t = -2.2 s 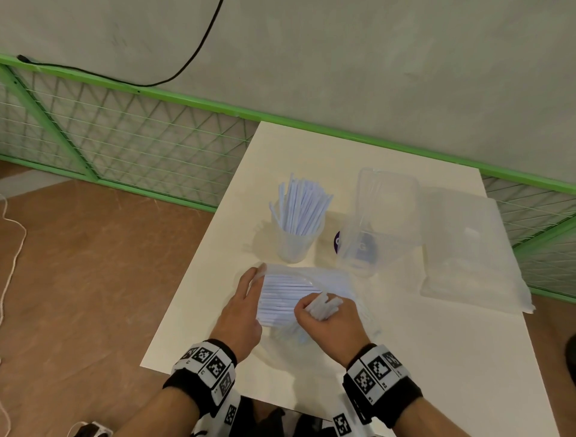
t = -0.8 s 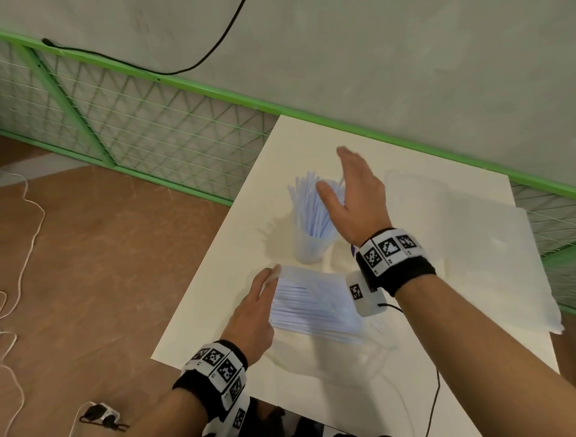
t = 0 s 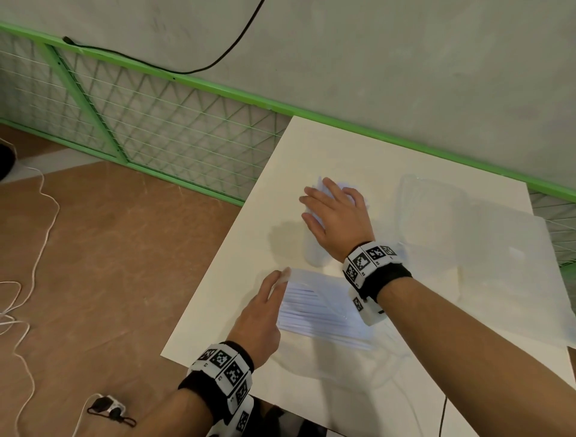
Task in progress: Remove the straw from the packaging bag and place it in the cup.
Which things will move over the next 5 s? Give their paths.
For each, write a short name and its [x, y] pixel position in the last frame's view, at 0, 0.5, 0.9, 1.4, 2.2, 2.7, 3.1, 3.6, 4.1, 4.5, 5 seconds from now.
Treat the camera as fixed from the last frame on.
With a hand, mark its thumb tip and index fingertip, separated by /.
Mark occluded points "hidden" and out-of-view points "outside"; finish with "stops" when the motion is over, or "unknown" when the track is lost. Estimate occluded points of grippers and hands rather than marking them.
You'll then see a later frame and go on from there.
bundle of wrapped straws: hidden hidden hidden hidden hidden hidden [325, 330] [335, 324] [340, 322] [408, 193] [368, 175]
right hand: [305, 214]/[302, 197] [310, 213]/[316, 184] [316, 346]/[305, 321] [316, 364]/[308, 338] [316, 341]/[309, 329] [319, 364]/[313, 347] [305, 332]/[306, 316] [311, 318]/[320, 318] [319, 323]/[330, 340] [383, 188]/[384, 193] [344, 164]/[348, 168]

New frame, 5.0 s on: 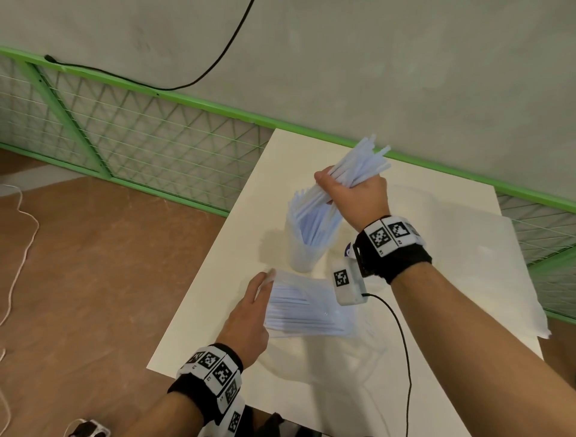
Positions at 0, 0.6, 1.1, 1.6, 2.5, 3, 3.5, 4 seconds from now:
left hand: [257, 327]/[274, 272] [256, 325]/[274, 271] [255, 327]/[273, 272] [253, 328]/[271, 272] [258, 340]/[277, 281] [250, 341]/[270, 280] stops
right hand: [319, 173]/[323, 177] [304, 216]/[325, 180] [308, 219]/[311, 195] [305, 208]/[312, 182] [303, 362]/[298, 343] [306, 370]/[297, 349] [296, 336]/[290, 327] [292, 325]/[301, 331]

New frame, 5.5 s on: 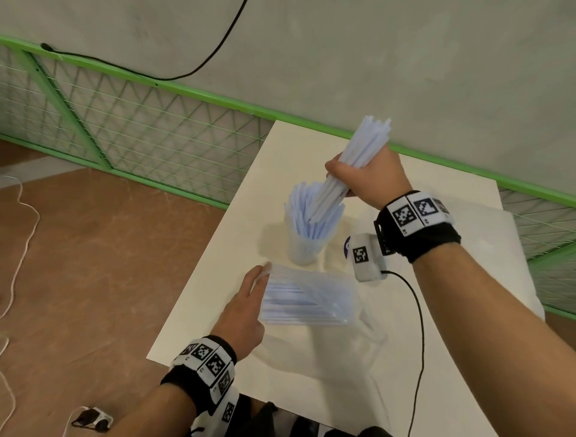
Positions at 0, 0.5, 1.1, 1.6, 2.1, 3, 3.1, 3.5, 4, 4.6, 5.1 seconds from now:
left hand: [249, 324]/[270, 266] [250, 323]/[271, 267] [250, 325]/[272, 267] [248, 324]/[270, 267] [249, 321]/[273, 265] [244, 320]/[268, 265] [244, 320]/[268, 265] [245, 320]/[270, 265] [258, 327]/[275, 264] [273, 324]/[293, 264] [265, 326]/[281, 267]
right hand: [329, 163]/[333, 168] [315, 189]/[350, 142] [278, 220]/[297, 163] [306, 195]/[298, 183] [300, 198]/[297, 188] [298, 194]/[288, 185] [293, 197]/[291, 190] [299, 198]/[296, 188] [287, 319]/[274, 316] [311, 356]/[306, 338] [309, 319]/[299, 307]

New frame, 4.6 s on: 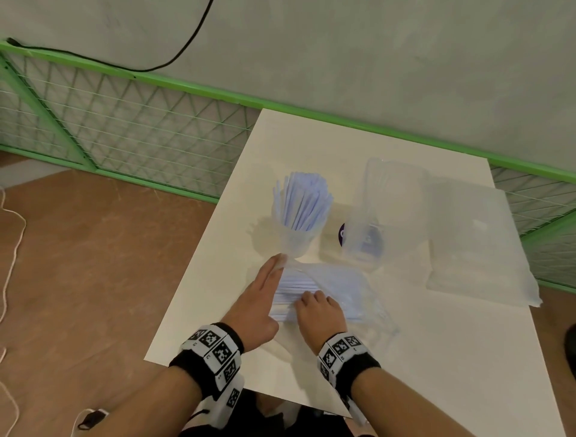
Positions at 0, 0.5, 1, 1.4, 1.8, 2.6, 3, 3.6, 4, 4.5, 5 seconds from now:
bundle of wrapped straws: hidden hidden hidden [300, 315] [302, 302] [330, 304] [357, 208] hidden hidden hidden hidden
left hand: [270, 316]/[286, 254] [263, 319]/[275, 258] [261, 317]/[272, 255] [261, 315]/[273, 255] [259, 314]/[272, 252] [262, 317]/[274, 254] [256, 315]/[270, 255] [253, 315]/[269, 257] stops
right hand: [310, 345]/[305, 328] [307, 308]/[296, 298] [302, 306]/[293, 298] [295, 314]/[291, 305] [295, 302]/[295, 291] [314, 297]/[331, 310] [343, 196]/[345, 202] [282, 190]/[296, 159] [294, 190]/[305, 160] [282, 196]/[291, 165] [282, 185]/[273, 170]

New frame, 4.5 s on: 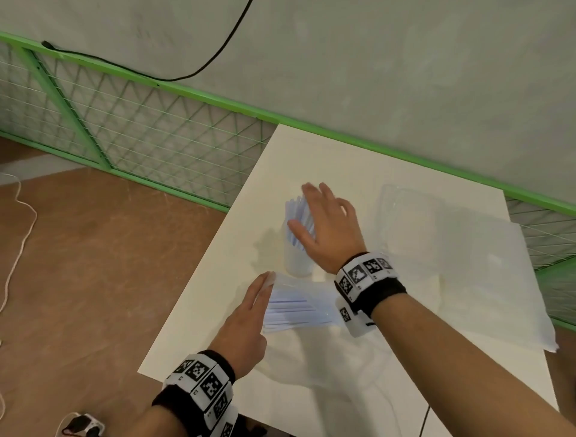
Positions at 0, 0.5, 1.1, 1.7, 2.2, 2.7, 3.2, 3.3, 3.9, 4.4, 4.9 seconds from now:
bundle of wrapped straws: hidden hidden hidden hidden hidden [299, 331] [307, 323] [315, 320] [349, 323] [378, 219] [328, 201]
left hand: [252, 333]/[274, 273] [251, 336]/[275, 274] [262, 341]/[288, 278] [255, 340]/[281, 278] [253, 338]/[279, 276] [256, 336]/[278, 274] [252, 335]/[275, 272] [253, 335]/[276, 272] [260, 331]/[284, 268] [257, 332]/[279, 270] [257, 334]/[279, 270]
right hand: [295, 217]/[306, 185] [295, 207]/[288, 190] [305, 336]/[295, 318] [306, 329]/[293, 307] [300, 330]/[289, 305] [294, 332]/[292, 320] [291, 321]/[293, 321] [294, 315]/[306, 326] [328, 322]/[344, 343] [353, 214]/[355, 214] [304, 205]/[314, 197]

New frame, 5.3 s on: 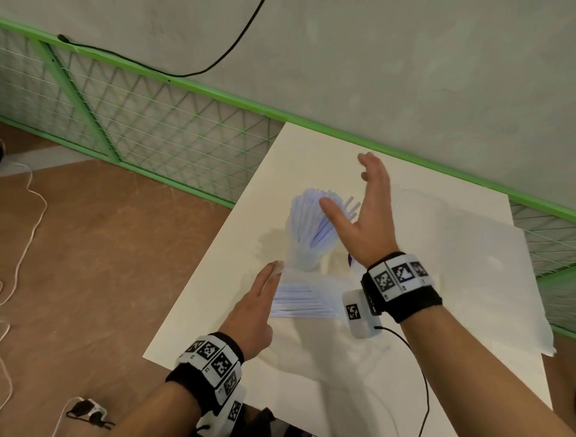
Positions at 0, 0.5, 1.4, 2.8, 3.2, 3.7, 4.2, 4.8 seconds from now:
bundle of wrapped straws: hidden hidden hidden [309, 318] [306, 324] [322, 304] [344, 304] [372, 222]
left hand: [259, 323]/[283, 263] [261, 322]/[283, 261] [281, 326]/[308, 263] [267, 313]/[287, 254] [266, 315]/[289, 257] [265, 309]/[286, 252] [270, 312]/[294, 253] [271, 312]/[293, 255]
right hand: [326, 196]/[361, 159] [296, 239]/[306, 200] [316, 333]/[304, 314] [308, 321]/[302, 306] [301, 321]/[299, 308] [301, 297]/[311, 306] [328, 302]/[345, 318] [354, 212]/[353, 216]

